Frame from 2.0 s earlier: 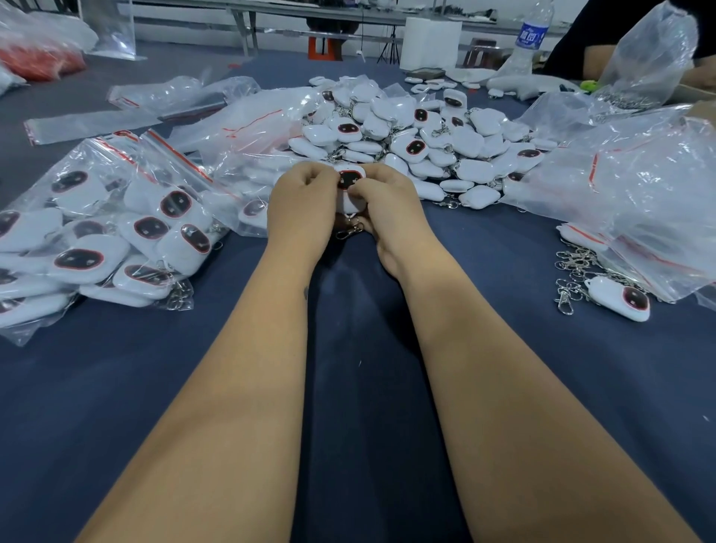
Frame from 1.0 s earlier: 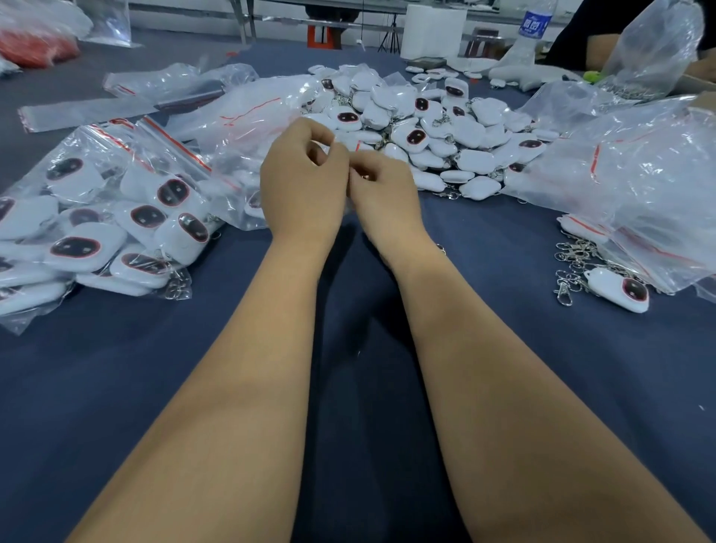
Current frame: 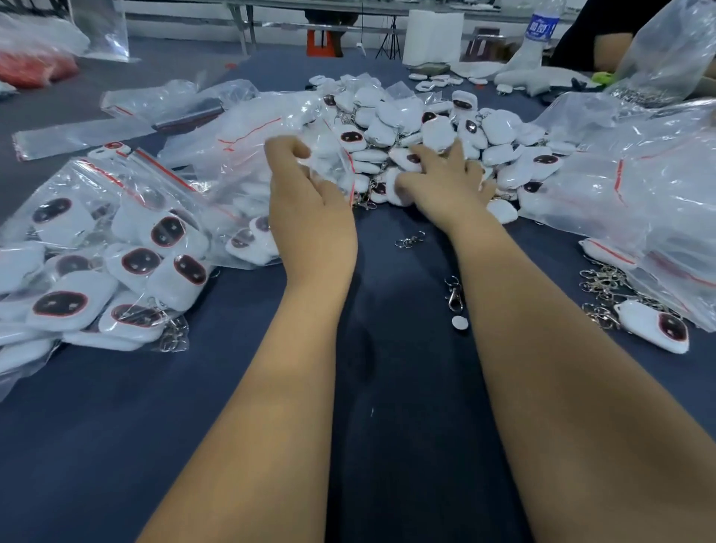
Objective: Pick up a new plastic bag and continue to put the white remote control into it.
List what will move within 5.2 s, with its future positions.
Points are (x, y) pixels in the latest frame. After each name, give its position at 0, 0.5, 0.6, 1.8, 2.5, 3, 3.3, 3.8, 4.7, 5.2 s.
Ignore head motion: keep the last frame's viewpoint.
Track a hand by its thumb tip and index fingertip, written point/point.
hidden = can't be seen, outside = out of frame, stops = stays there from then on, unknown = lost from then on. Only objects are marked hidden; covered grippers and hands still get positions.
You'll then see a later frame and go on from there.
clear zip bag with red seal: (268, 196) (301, 213) (295, 213) (273, 214) stops
white keychain remote: hidden (432, 187) (438, 190) (392, 188) (370, 195) (369, 203) (367, 204) (367, 207) (369, 207) (409, 177)
left hand: (305, 184)/(310, 155) (368, 227)/(386, 229) (358, 220)/(372, 222) (352, 215)/(366, 207) (344, 205)/(354, 215) (349, 203)/(362, 214) (355, 198)/(365, 209) (347, 209)/(353, 216) (365, 197)/(364, 210) (348, 205)/(365, 190)
right hand: (402, 190)/(409, 146) (447, 206)/(422, 162) (455, 196)/(440, 163) (381, 188)/(372, 172) (361, 226)/(356, 211) (368, 231)/(350, 193) (364, 218)/(349, 187) (370, 206)/(358, 192) (367, 211)/(359, 199) (416, 174)/(420, 166)

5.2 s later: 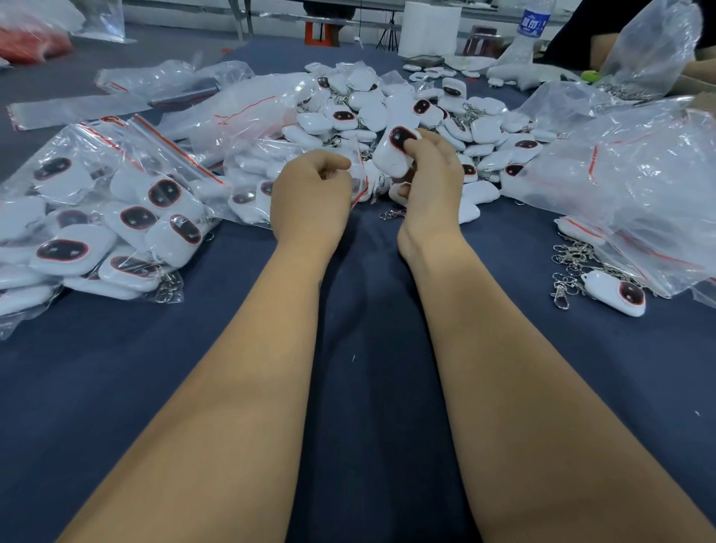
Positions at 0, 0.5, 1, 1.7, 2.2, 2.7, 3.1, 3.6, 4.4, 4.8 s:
clear zip bag with red seal: (266, 181) (261, 181) (258, 180) (247, 182) (247, 175) (255, 184) stops
white keychain remote: (395, 150) (358, 160) (352, 174) hidden hidden hidden hidden hidden hidden hidden
white keychain remote: hidden hidden hidden (359, 187) (347, 201) (354, 193) (381, 158) (358, 164) (358, 170) (361, 171)
left hand: (338, 176)/(354, 162) (334, 177)/(324, 144) (322, 157)/(329, 132) (298, 178)/(303, 146) (296, 174)/(298, 150) (317, 189)/(341, 175) (331, 181)/(357, 182) (328, 179)/(344, 195) (339, 159)/(346, 185) (348, 166)/(351, 188)
right hand: (402, 148)/(405, 139) (363, 161)/(381, 153) (376, 168)/(360, 160) (369, 205)/(366, 140) (347, 207)/(336, 192) (347, 198)/(362, 185) (372, 176)/(374, 165) (358, 187)/(348, 157) (359, 174)/(348, 162) (363, 177)/(353, 151)

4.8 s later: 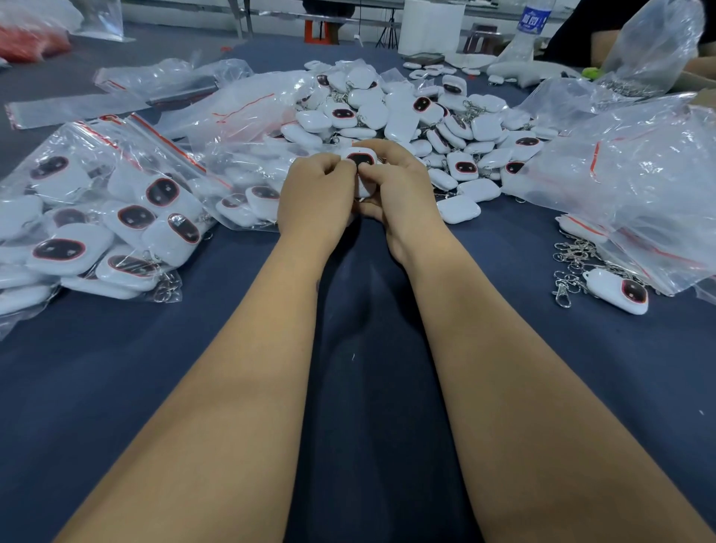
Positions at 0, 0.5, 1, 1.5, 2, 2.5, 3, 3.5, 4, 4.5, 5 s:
clear zip bag with red seal: (257, 186) (257, 186) (257, 186) (257, 183) (255, 183) (250, 181) (242, 185) (256, 187) stops
white keychain remote: (360, 169) (360, 169) (357, 167) (393, 156) (365, 157) hidden hidden hidden hidden hidden hidden
white keychain remote: hidden hidden hidden hidden hidden (416, 193) (398, 187) (403, 162) (371, 152) (359, 149) (358, 163)
left hand: (347, 165)/(350, 186) (349, 169)/(362, 175) (346, 159)/(357, 172) (335, 174)/(339, 143) (330, 160)/(344, 144) (327, 138)/(330, 121) (305, 162)/(290, 129) (380, 161)/(397, 153) (368, 168)/(379, 151) (358, 160)/(360, 165) (351, 164)/(372, 156)
right hand: (363, 176)/(352, 149) (362, 182)/(351, 152) (353, 177)/(346, 152) (391, 154)/(400, 143) (356, 159)/(370, 150) (336, 191)/(326, 188) (399, 202)/(402, 179) (389, 167)/(398, 155) (399, 150)/(380, 160) (357, 176)/(366, 178) (350, 181)/(347, 176)

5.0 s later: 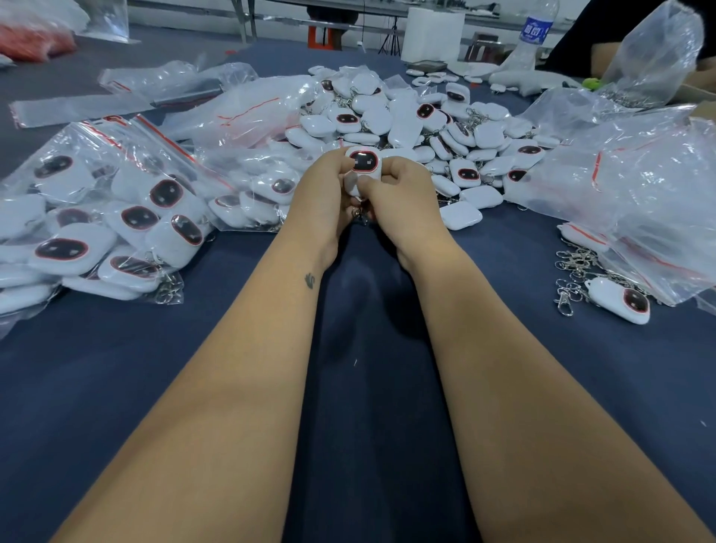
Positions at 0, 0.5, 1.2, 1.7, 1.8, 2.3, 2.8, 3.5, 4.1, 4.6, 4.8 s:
white keychain remote: (362, 167) (364, 177) (363, 175) (373, 175) (380, 171) (390, 156) (358, 160) hidden hidden hidden hidden
white keychain remote: hidden hidden hidden hidden hidden hidden hidden (376, 178) (374, 174) (366, 172) (364, 170)
left hand: (354, 169)/(375, 161) (359, 175)/(381, 164) (357, 172)/(368, 159) (365, 167)/(381, 157) (370, 164)/(387, 152) (343, 167)/(334, 146) (325, 155)/(333, 132) (345, 182)/(354, 179) (378, 170)/(390, 148) (354, 190)/(369, 158) (359, 200)/(360, 161)
right hand: (353, 185)/(351, 180) (367, 165)/(360, 170) (367, 181)/(359, 174) (375, 179)/(370, 174) (381, 175)/(381, 176) (388, 166)/(391, 156) (350, 174)/(372, 165) (387, 193)/(380, 159) (382, 181)/(380, 188) (386, 152)/(372, 155) (385, 152)/(364, 152)

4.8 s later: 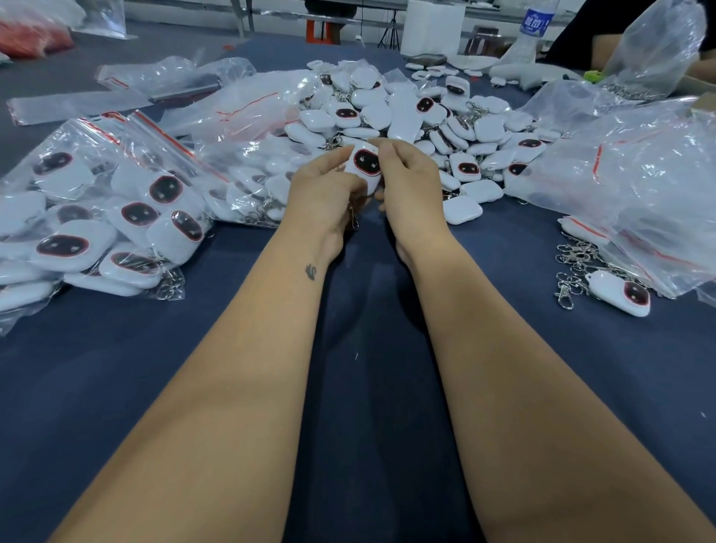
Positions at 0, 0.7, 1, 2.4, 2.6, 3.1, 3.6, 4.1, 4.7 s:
white keychain remote: (364, 166) (361, 170) (359, 170) (360, 176) (360, 177) (363, 172) (387, 154) (349, 144) hidden
left hand: (359, 196)/(360, 156) (357, 201)/(374, 140) (356, 200)/(360, 134) (360, 176)/(370, 146) (360, 177)/(369, 146) (359, 155)/(369, 133) (353, 194)/(343, 157) (332, 153)/(334, 125) (339, 161)/(355, 148)
right hand: (385, 147)/(364, 148) (380, 176)/(360, 152) (367, 170)/(353, 151) (359, 173)/(347, 162) (360, 174)/(348, 161) (369, 170)/(360, 160) (397, 150)/(402, 147) (349, 157)/(356, 151) (359, 174)/(341, 172)

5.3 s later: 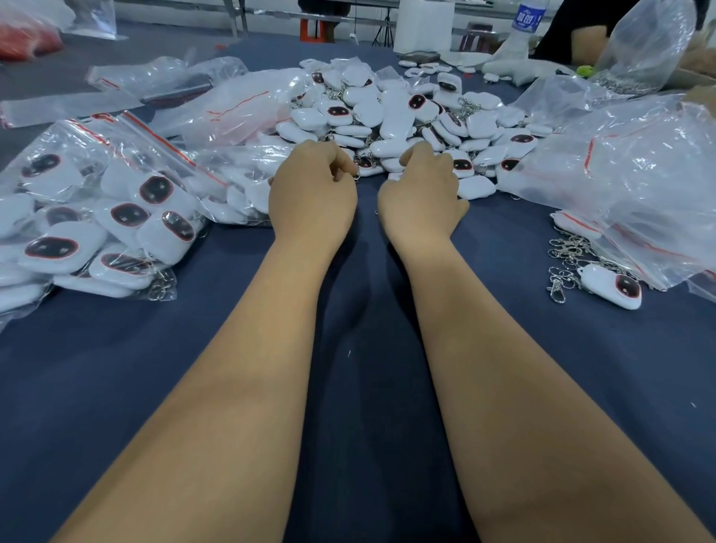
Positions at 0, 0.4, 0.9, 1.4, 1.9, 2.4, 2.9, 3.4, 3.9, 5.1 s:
white keychain remote: (406, 190) (373, 179) (354, 160) (353, 157) (354, 158) (358, 164) (357, 165) (356, 166) (358, 155) hidden
left hand: (333, 177)/(354, 171) (333, 176)/(354, 159) (330, 151)/(342, 151) (338, 161)/(349, 147) (336, 162)/(358, 152) (341, 162)/(368, 150) (342, 167)/(363, 162) (348, 158)/(357, 156) (343, 156)/(343, 137) (338, 162)/(344, 108)
right hand: (402, 185)/(408, 159) (370, 169)/(377, 145) (361, 175)/(354, 152) (353, 186)/(341, 173) (357, 191)/(344, 178) (357, 175)/(351, 168) (357, 168)/(350, 170) (358, 174)/(344, 168) (357, 159)/(364, 170) (342, 183)/(341, 194)

